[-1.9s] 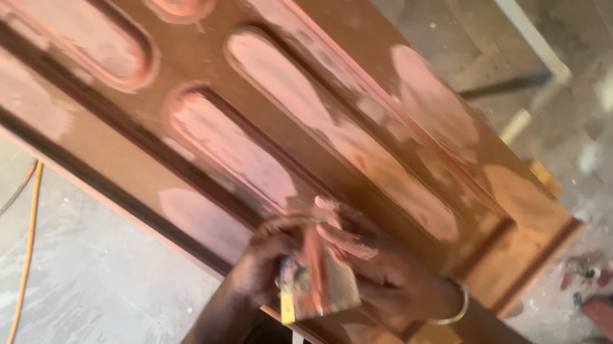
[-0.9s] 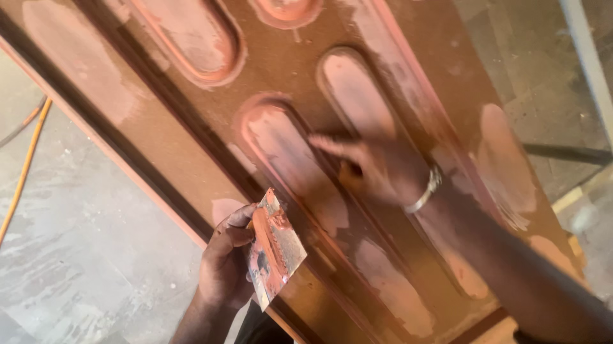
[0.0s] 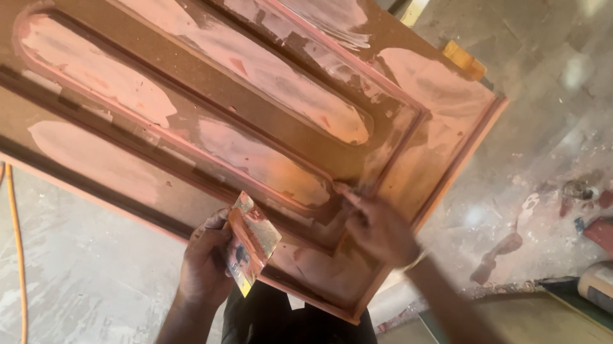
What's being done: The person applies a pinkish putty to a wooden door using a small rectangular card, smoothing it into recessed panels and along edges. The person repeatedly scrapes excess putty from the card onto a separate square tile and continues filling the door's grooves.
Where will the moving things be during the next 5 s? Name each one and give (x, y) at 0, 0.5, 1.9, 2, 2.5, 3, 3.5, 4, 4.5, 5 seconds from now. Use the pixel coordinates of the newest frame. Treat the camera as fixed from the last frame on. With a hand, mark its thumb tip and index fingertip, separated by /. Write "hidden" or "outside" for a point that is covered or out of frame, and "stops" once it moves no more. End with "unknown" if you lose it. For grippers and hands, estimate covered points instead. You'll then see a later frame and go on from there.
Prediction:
putty-covered metal scraper card: (251, 243) (306, 277) (167, 209) (163, 216) (170, 220) (301, 268) (392, 318) outside (397, 294) (414, 321)
left hand: (224, 231)/(240, 211) (290, 248)/(311, 234) (136, 201)/(148, 176) (133, 209)/(144, 187) (134, 217)/(148, 195) (271, 258)/(287, 241) (371, 305)/(384, 289) (412, 321)/(423, 304) (384, 273)/(397, 260) (403, 288)/(414, 279)
right hand: (351, 219)/(338, 182) (355, 280)/(326, 239) (182, 75)/(203, 26) (162, 79)/(155, 11) (218, 90)/(158, 79) (401, 226)/(373, 194) (460, 274)/(435, 257) outside/(463, 323) (453, 251)/(440, 217) outside/(448, 305)

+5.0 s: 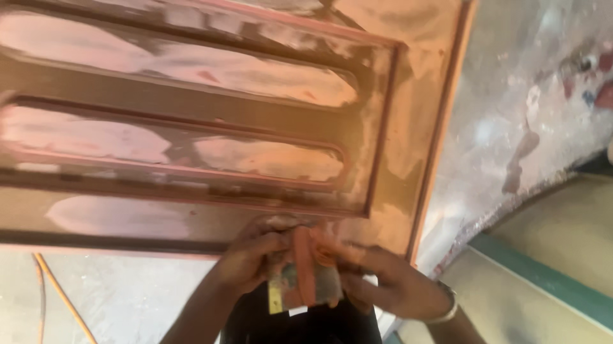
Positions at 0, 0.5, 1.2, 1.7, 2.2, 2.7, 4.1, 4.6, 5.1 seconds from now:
putty-covered metal scraper card: (305, 272) (241, 268) (35, 157) (28, 138) (26, 122) outside outside outside outside
left hand: (285, 239)/(300, 225) (224, 239)/(247, 231) outside/(13, 143) outside/(10, 118) outside/(13, 113) outside/(5, 91) outside outside outside
right hand: (348, 281)/(319, 240) (295, 288)/(257, 240) outside outside outside outside outside outside outside

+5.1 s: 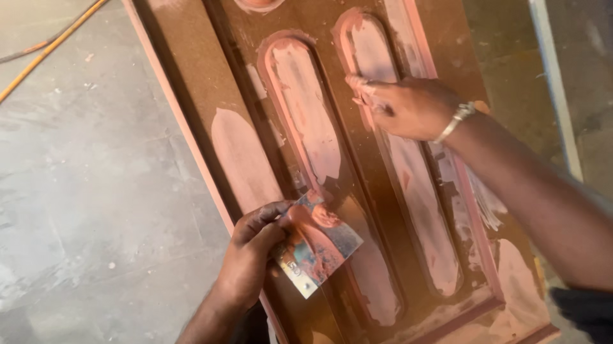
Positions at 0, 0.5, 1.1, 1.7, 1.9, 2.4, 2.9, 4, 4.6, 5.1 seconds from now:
putty-covered metal scraper card: (315, 245) (340, 258) (345, 285) (289, 276) (286, 273) (287, 272) (297, 280) (329, 321) (294, 286) (295, 297)
left hand: (279, 223)/(297, 211) (311, 231)/(324, 219) (330, 249)/(344, 241) (256, 254)/(272, 239) (257, 253)/(275, 238) (252, 252)/(269, 237) (263, 261)/(280, 246) (315, 301)/(325, 295) (267, 272)/(280, 258) (265, 287)/(279, 271)
right hand: (382, 110)/(358, 80) (397, 235)/(367, 197) (397, 308)/(359, 273) (368, 162)/(357, 117) (372, 149)/(354, 112) (375, 209)/(353, 181) (370, 163)/(351, 128) (385, 309)/(355, 273) (375, 247)/(373, 194) (381, 219)/(358, 179)

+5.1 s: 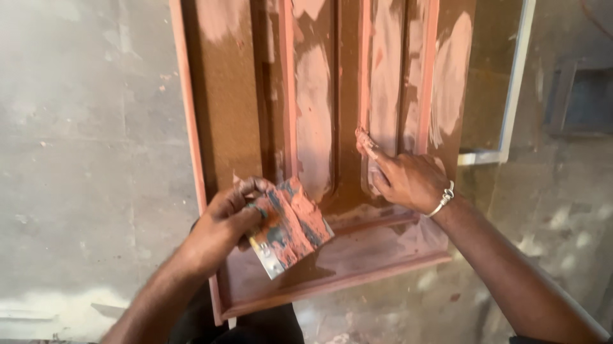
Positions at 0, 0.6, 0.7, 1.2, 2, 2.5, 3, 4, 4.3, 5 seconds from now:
putty-covered metal scraper card: (287, 227) (297, 239) (322, 251) (330, 281) (327, 221) (322, 210) (318, 195) (300, 263) (283, 281) (320, 216)
left hand: (258, 215)/(275, 201) (274, 220)/(289, 206) (301, 231)/(316, 219) (316, 256)/(338, 241) (323, 193)/(337, 190) (319, 189)/(334, 185) (323, 172)/(336, 177) (306, 240)/(323, 248) (296, 251)/(312, 260) (334, 194)/(345, 213)
right hand: (375, 172)/(362, 128) (402, 213)/(369, 192) (386, 256)/(369, 220) (367, 327)/(359, 271) (374, 246)/(397, 222) (339, 232)/(369, 222) (346, 251)/(372, 240) (337, 338)/(361, 303) (306, 325)/(371, 314) (349, 303)/(353, 284)

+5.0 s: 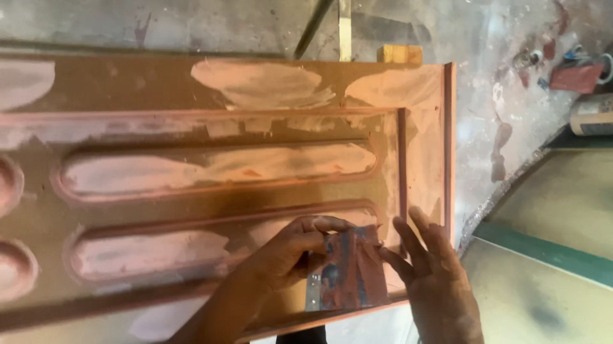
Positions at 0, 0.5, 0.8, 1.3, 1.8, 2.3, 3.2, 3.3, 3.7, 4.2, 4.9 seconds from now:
putty-covered metal scraper card: (349, 270) (299, 271) (314, 266) (325, 296) (306, 292) (253, 229) (230, 186) (226, 190) (217, 199) (205, 196) (201, 238)
left hand: (329, 246)/(351, 230) (284, 246)/(305, 232) (297, 246)/(315, 234) (311, 268)/(335, 255) (300, 264)/(319, 255) (228, 210)/(238, 198) (205, 171)/(223, 156) (203, 173)/(223, 159) (193, 183)/(204, 181) (179, 180)/(196, 170) (184, 209)/(206, 197)
right hand: (450, 248)/(434, 217) (386, 249)/(389, 217) (389, 269)/(382, 237) (388, 317)/(366, 283) (352, 308)/(330, 282) (344, 154)/(373, 126) (329, 162)/(338, 139) (343, 149)/(357, 130) (311, 150)/(326, 129) (320, 164)/(351, 135) (254, 244)/(225, 199)

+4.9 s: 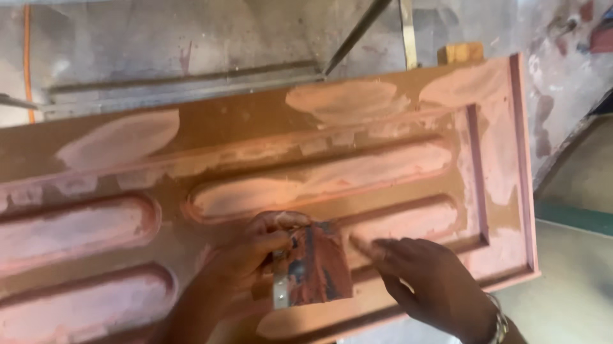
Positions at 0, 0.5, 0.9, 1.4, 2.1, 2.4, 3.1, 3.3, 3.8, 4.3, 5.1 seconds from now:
putty-covered metal scraper card: (312, 266) (259, 248) (232, 246) (201, 223) (162, 226) (139, 210) (133, 214) (129, 210) (122, 222) (114, 225) (147, 276)
left hand: (293, 240)/(308, 225) (232, 236)/(241, 222) (208, 232)/(222, 216) (174, 211)/(193, 195) (136, 212)/(157, 194) (109, 201)/(122, 184) (101, 204)/(117, 184) (93, 204)/(111, 182) (92, 217)/(104, 200) (82, 220)/(95, 199) (130, 255)/(146, 236)
right hand: (380, 275)/(353, 236) (369, 223)/(352, 220) (332, 178)/(359, 146) (303, 176)/(318, 152) (294, 171)/(324, 142) (218, 196)/(252, 167) (232, 180)/(272, 151) (199, 209)/(228, 165) (209, 221)/(225, 180) (186, 211)/(202, 163) (211, 276)/(151, 257)

